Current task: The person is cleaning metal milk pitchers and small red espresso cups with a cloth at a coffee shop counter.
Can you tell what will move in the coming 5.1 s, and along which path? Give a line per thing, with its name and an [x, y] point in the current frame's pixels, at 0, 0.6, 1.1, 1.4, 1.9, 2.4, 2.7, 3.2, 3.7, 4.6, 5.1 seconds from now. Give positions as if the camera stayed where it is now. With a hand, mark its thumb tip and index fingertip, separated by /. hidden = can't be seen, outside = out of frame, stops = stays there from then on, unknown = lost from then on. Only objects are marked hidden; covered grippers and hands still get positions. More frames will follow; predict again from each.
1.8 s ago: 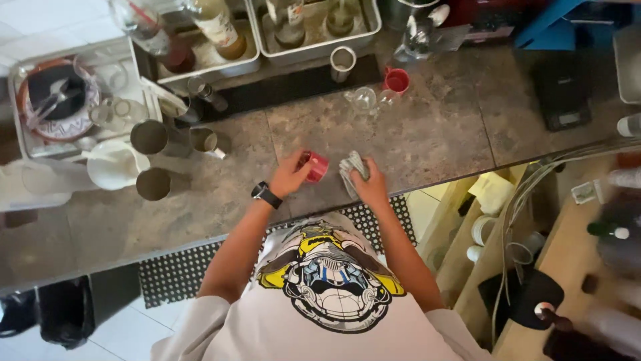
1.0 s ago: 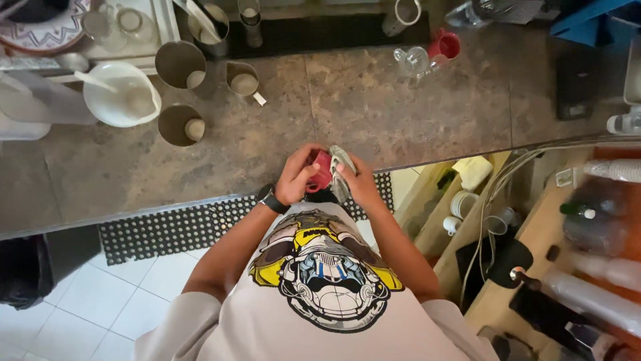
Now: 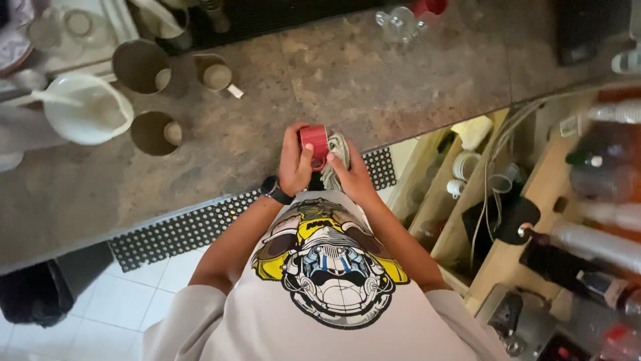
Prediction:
small red espresso cup: [314, 143] [331, 148] [321, 144] [338, 150] [331, 153] [319, 154] [324, 157] [326, 165] [325, 165] [324, 146] [326, 149]
grey-green striped cloth: [335, 158] [367, 161] [356, 166] [358, 160] [352, 163] [339, 171] [345, 163] [349, 162] [341, 164] [356, 166] [352, 177]
left hand: [309, 144]/[309, 126] [323, 141]/[333, 132] [314, 134]/[323, 128] [333, 139]/[339, 132] [324, 144]/[330, 135] [312, 145]/[321, 143] [317, 148]/[324, 143] [320, 155]/[328, 151] [322, 154]/[330, 151] [333, 150]/[313, 139] [332, 145]/[327, 138]
right hand: [328, 156]/[332, 137] [354, 165]/[362, 155] [354, 160]/[358, 147] [355, 157]/[359, 141] [345, 161]/[350, 146] [337, 172]/[334, 159] [341, 160]/[341, 149] [344, 161]/[342, 149] [343, 174]/[334, 168] [348, 166]/[349, 152] [348, 170]/[349, 161]

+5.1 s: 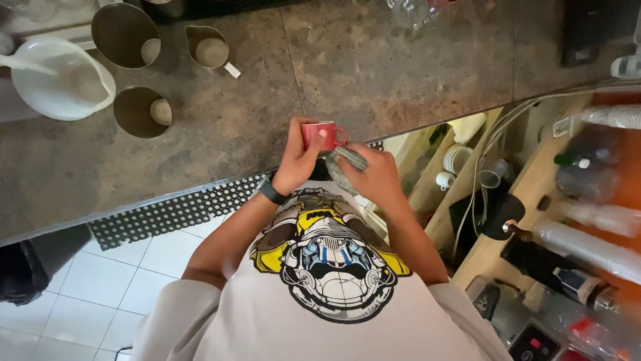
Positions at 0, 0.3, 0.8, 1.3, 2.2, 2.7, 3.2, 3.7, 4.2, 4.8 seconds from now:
small red espresso cup: [319, 135] [319, 135] [324, 135] [336, 134] [377, 100] [395, 91] [439, 65] [425, 64] [438, 61] [433, 91]
grey-green striped cloth: [346, 166] [348, 165] [350, 166] [364, 162] [418, 105] [434, 88] [430, 87] [426, 85] [435, 88] [424, 103]
left hand: [325, 131]/[320, 123] [323, 130]/[319, 119] [328, 132]/[324, 121] [348, 137]/[339, 119] [388, 110]/[386, 88] [405, 100]/[403, 82] [429, 56]/[435, 42] [413, 43]/[422, 43] [433, 24]/[442, 44] [446, 58]/[442, 62]
right hand: [341, 158]/[343, 149] [343, 154]/[347, 149] [347, 154]/[350, 148] [355, 155]/[359, 148] [413, 105]/[411, 93] [428, 92]/[423, 81] [386, 106]/[379, 91] [436, 68]/[427, 63] [433, 84]/[434, 65] [427, 82]/[413, 74]

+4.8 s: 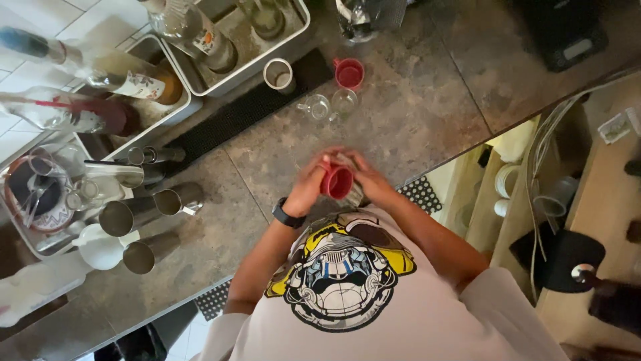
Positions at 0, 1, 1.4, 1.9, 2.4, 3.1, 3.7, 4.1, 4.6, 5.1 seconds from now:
small red espresso cup: [337, 180] [341, 182] [348, 176] [336, 176] [305, 168] [305, 174] [281, 189] [270, 201] [274, 205] [275, 188]
grey-green striped cloth: [351, 180] [353, 190] [358, 187] [354, 184] [352, 164] [360, 173] [325, 188] [305, 205] [309, 205] [313, 197]
left hand: [331, 154]/[345, 148] [328, 163]/[342, 156] [331, 173]/[340, 149] [357, 197]/[327, 145] [314, 170]/[302, 145] [308, 172]/[300, 150] [287, 185]/[285, 170] [279, 200]/[275, 182] [280, 206]/[279, 185] [286, 197]/[281, 171]
right hand: [341, 166]/[337, 156] [350, 190]/[338, 155] [354, 180]/[350, 147] [347, 179]/[345, 148] [370, 149]/[356, 144] [383, 153]/[362, 156] [343, 186]/[329, 178] [320, 188]/[297, 188] [301, 192]/[302, 193] [312, 181]/[312, 175]

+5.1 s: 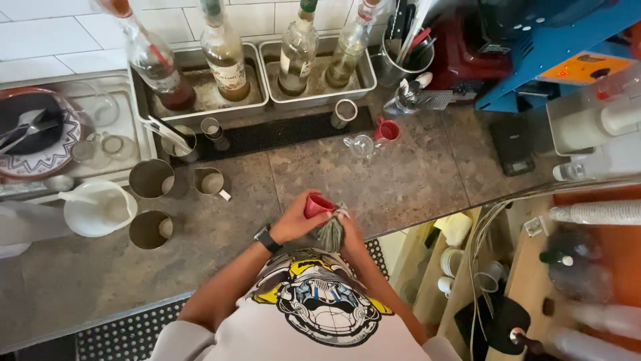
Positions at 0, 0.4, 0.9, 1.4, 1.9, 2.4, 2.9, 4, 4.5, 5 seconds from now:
small red espresso cup: [319, 208] [321, 208] [323, 218] [324, 216] [321, 210] [313, 204] [315, 205] [297, 220] [311, 227] [316, 231]
grey-green striped cloth: [333, 230] [338, 227] [341, 218] [339, 229] [338, 227] [337, 219] [335, 224] [324, 230] [329, 232] [339, 235]
left hand: [332, 216]/[323, 195] [334, 218]/[326, 196] [336, 233]/[327, 197] [336, 231]/[328, 199] [338, 225]/[323, 192] [332, 213]/[312, 188] [332, 215]/[316, 191] [314, 226]/[294, 208] [318, 228]/[310, 221] [335, 243]/[317, 219]
right hand: [338, 214]/[334, 211] [333, 216]/[337, 205] [336, 220]/[340, 207] [335, 213]/[331, 222] [335, 219]/[334, 213] [332, 221]/[331, 211] [332, 217]/[331, 214] [318, 235]/[315, 223] [324, 241]/[321, 219] [334, 235]/[331, 229]

